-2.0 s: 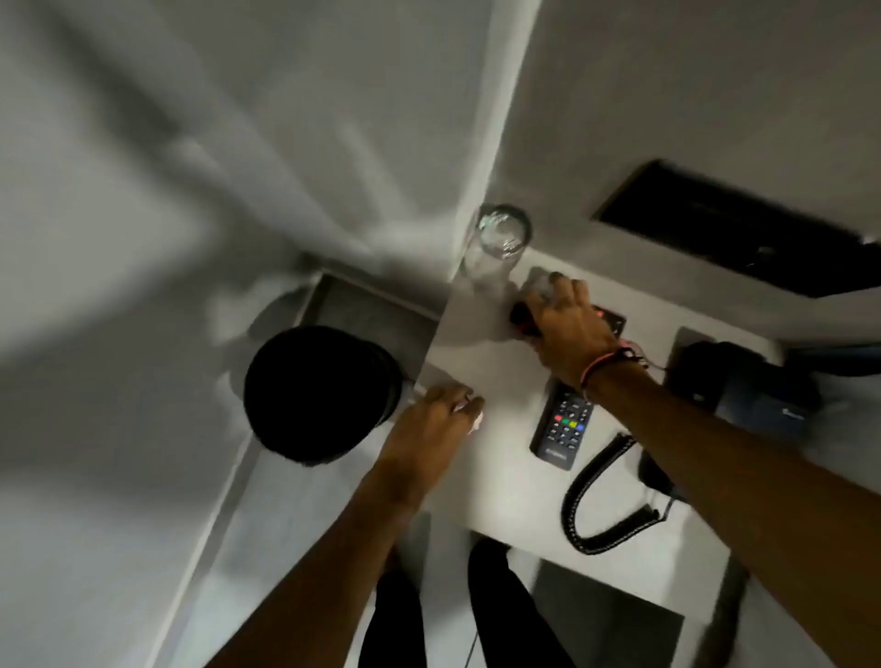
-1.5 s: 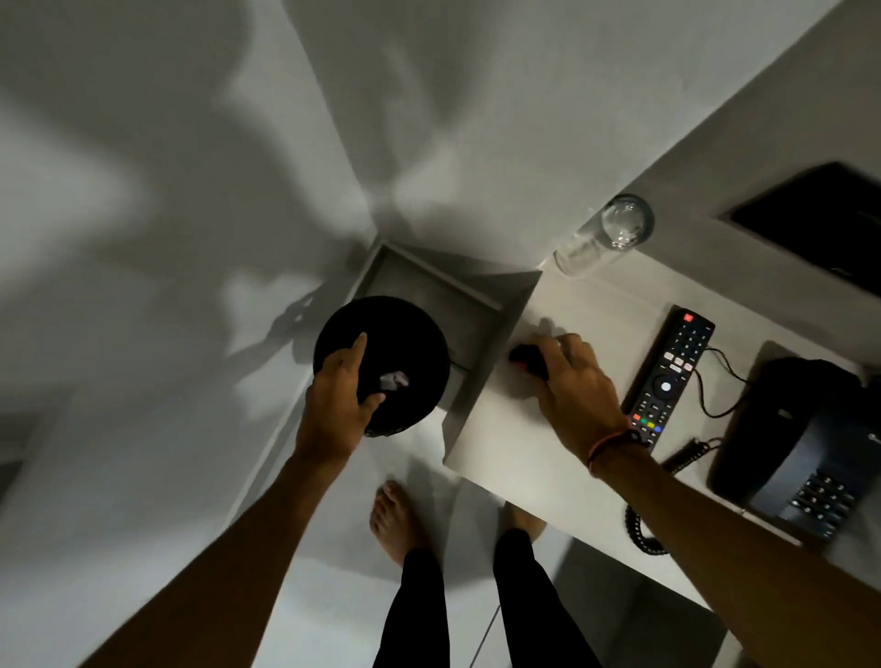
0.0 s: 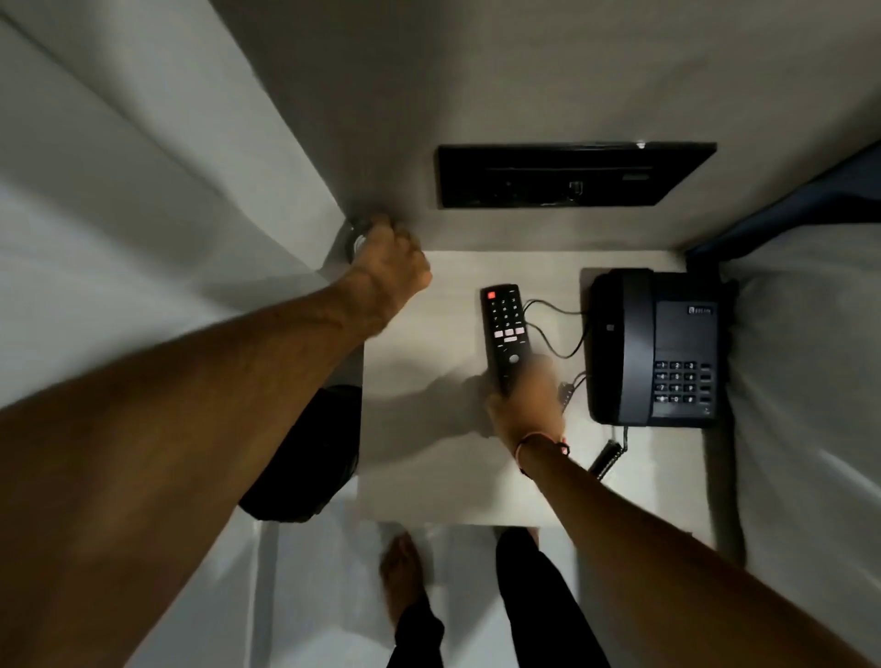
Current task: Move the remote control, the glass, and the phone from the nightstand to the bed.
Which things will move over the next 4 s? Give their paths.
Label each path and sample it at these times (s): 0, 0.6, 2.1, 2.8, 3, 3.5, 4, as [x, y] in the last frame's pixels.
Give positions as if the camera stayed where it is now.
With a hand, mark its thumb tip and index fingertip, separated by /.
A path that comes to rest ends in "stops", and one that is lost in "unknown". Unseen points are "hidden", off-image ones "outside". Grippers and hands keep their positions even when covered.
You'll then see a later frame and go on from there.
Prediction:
black remote control: [512, 351] [872, 523] outside stops
clear drinking glass: [361, 244] [736, 341] hidden hidden hidden hidden outside
black corded telephone: [655, 347] [655, 347] [655, 347] [639, 343] [632, 343] [610, 375] [797, 480]
left hand: [359, 283]/[396, 252] [759, 456]/[788, 298] outside [628, 354]/[592, 346] [633, 327]/[608, 338] [624, 339]/[604, 352] outside
right hand: [492, 379]/[529, 369] [854, 580]/outside outside [712, 372]/[722, 373] [717, 318]/[699, 339] [731, 403]/[694, 413] outside

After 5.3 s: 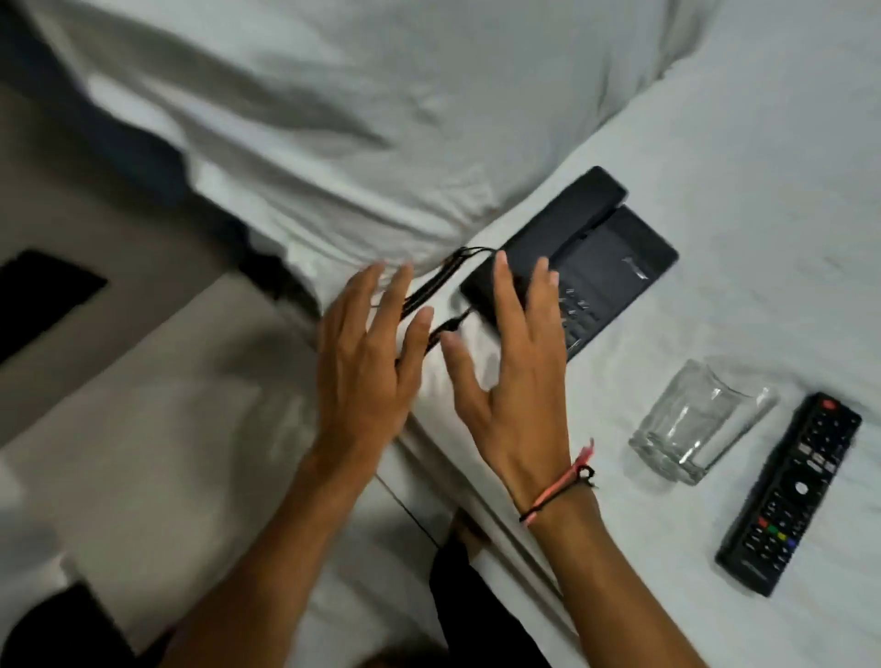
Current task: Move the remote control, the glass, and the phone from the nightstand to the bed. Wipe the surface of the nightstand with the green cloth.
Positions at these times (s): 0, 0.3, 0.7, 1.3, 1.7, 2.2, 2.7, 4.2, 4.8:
green cloth: hidden hidden hidden hidden hidden outside [262, 480] [10, 587] [243, 425]
left hand: [423, 307]/[407, 267] outside unknown
right hand: [451, 327]/[506, 255] outside unknown

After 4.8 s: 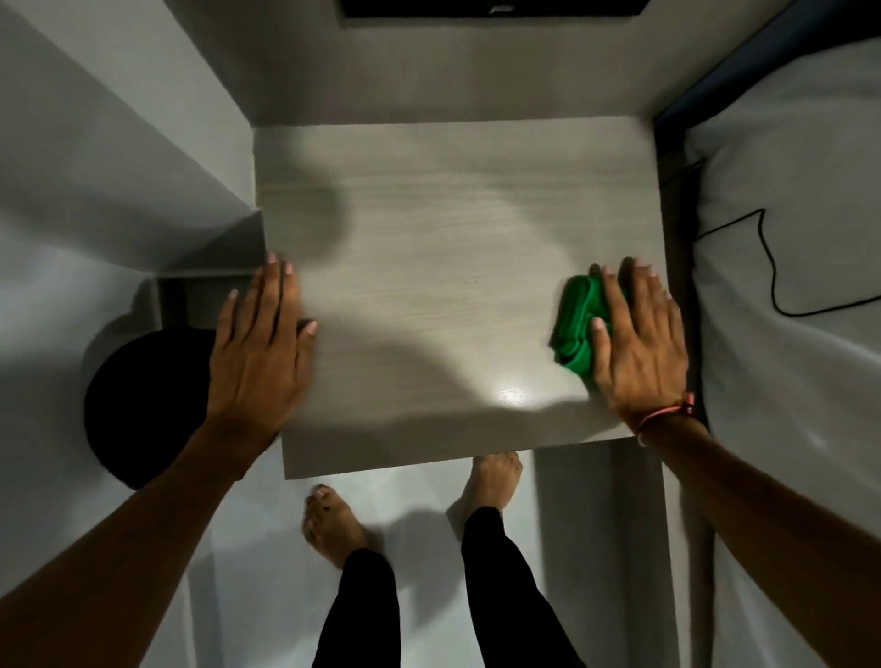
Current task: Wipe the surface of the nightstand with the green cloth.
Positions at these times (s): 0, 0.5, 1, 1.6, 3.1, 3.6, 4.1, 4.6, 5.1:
green cloth: [589, 326] [595, 216] [340, 266] [320, 174] [415, 251] [437, 298] [426, 285] [380, 311] [305, 321]
left hand: [308, 322]/[284, 269] [290, 323]/[266, 270] [232, 305]/[206, 251] [316, 364]/[288, 303] [344, 357]/[318, 307] [427, 319]/[399, 259] [407, 270]/[389, 269] [374, 284]/[366, 252] [353, 260]/[346, 217]
right hand: [601, 318]/[617, 270] [602, 203]/[630, 156] [299, 254]/[324, 183] [293, 160]/[314, 135] [409, 261]/[417, 234] [461, 311]/[468, 271] [439, 274]/[474, 248] [401, 316]/[435, 307] [347, 304]/[388, 302]

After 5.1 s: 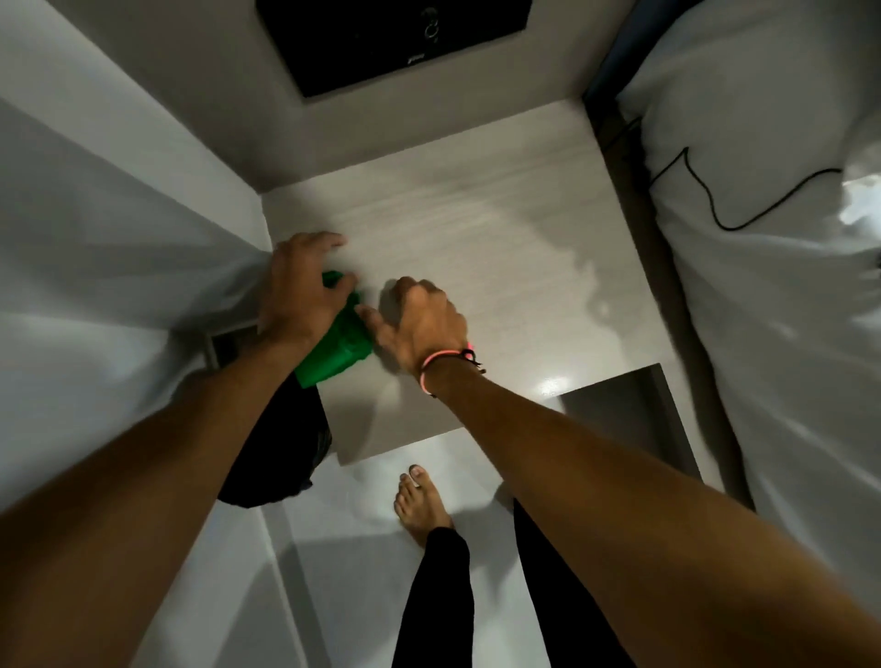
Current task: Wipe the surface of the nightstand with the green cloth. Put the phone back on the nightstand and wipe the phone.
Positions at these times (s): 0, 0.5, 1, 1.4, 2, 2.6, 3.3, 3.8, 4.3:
black corded telephone: hidden outside outside outside [664, 248] [584, 210] stops
green cloth: [332, 335] [319, 333] [319, 333] [319, 333] [319, 333] [319, 333] [325, 327] [415, 297] [647, 101]
left hand: [356, 273]/[343, 242] outside outside outside [625, 273]/[586, 249] [566, 222]/[535, 213] [284, 340]/[292, 337] [389, 302]/[380, 287] [544, 206]/[516, 153]
right hand: [358, 307]/[391, 301] outside outside outside [748, 257]/[747, 221] [637, 222]/[635, 199] [322, 319]/[347, 302] [402, 292]/[404, 278] [647, 133]/[644, 84]

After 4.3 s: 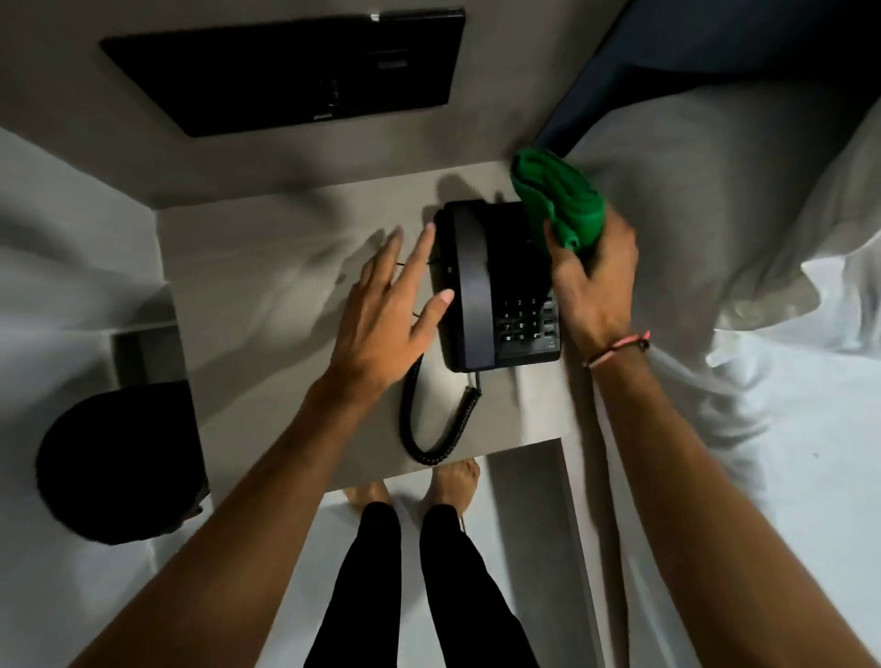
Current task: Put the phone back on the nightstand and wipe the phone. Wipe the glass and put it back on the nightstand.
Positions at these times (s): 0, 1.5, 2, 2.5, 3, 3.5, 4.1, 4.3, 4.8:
green cloth: [557, 201] [467, 256] [484, 384] [397, 377] [232, 370] [266, 403] stops
left hand: [446, 289]/[425, 228] [439, 344]/[423, 292] [431, 349]/[425, 285] [312, 279]/[349, 310] [221, 393]/[200, 379] [252, 350]/[205, 277] [867, 449]/outside outside outside
right hand: [552, 236]/[554, 186] [466, 293]/[453, 235] [482, 428]/[466, 369] [400, 377]/[419, 341] [242, 363]/[261, 343] [298, 324]/[314, 261] outside outside outside

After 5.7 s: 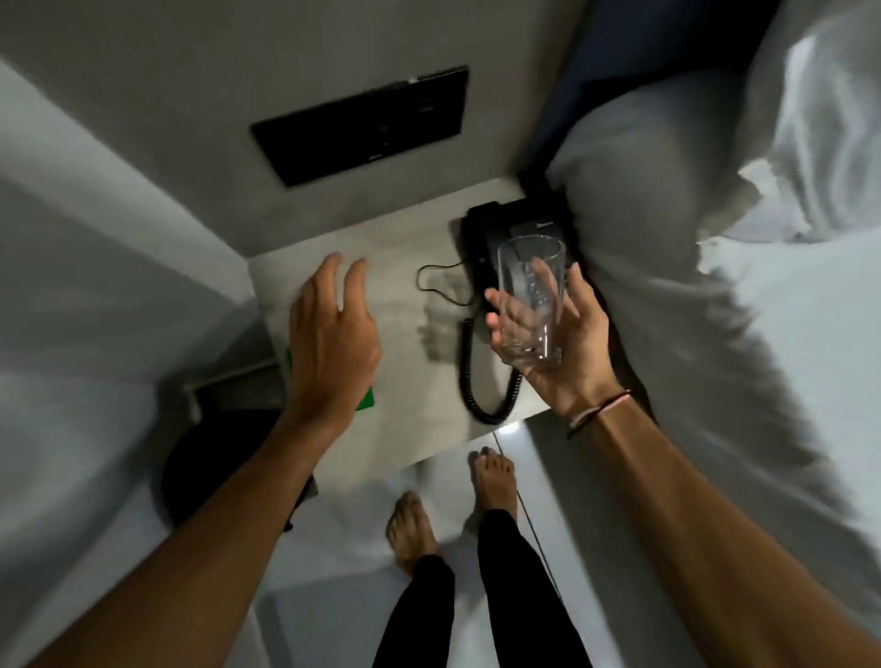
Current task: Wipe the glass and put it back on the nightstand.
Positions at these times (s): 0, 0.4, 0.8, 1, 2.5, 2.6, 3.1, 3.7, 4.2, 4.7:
clear drinking glass: [530, 300] [441, 313] [431, 331] [409, 327] [411, 275] [413, 270] [396, 266] [399, 310] [398, 308] [399, 289]
green cloth: [355, 393] [337, 377] [325, 289] [338, 225] [379, 355] [374, 344] [372, 290] [354, 277] [347, 290] [376, 378]
left hand: [353, 306]/[355, 262] [335, 381]/[335, 304] [323, 307]/[304, 283] [339, 257]/[312, 209] [331, 370]/[381, 327] [326, 362]/[371, 320] [351, 353]/[380, 285] [360, 333]/[363, 253] [324, 350]/[338, 279] [331, 399]/[381, 346]
right hand: [567, 265]/[531, 265] [444, 285]/[424, 294] [428, 284]/[397, 312] [419, 296]/[388, 306] [417, 256]/[398, 267] [411, 250]/[389, 267] [396, 267]/[365, 268] [403, 275]/[366, 284] [387, 275]/[358, 295] [393, 286]/[395, 278]

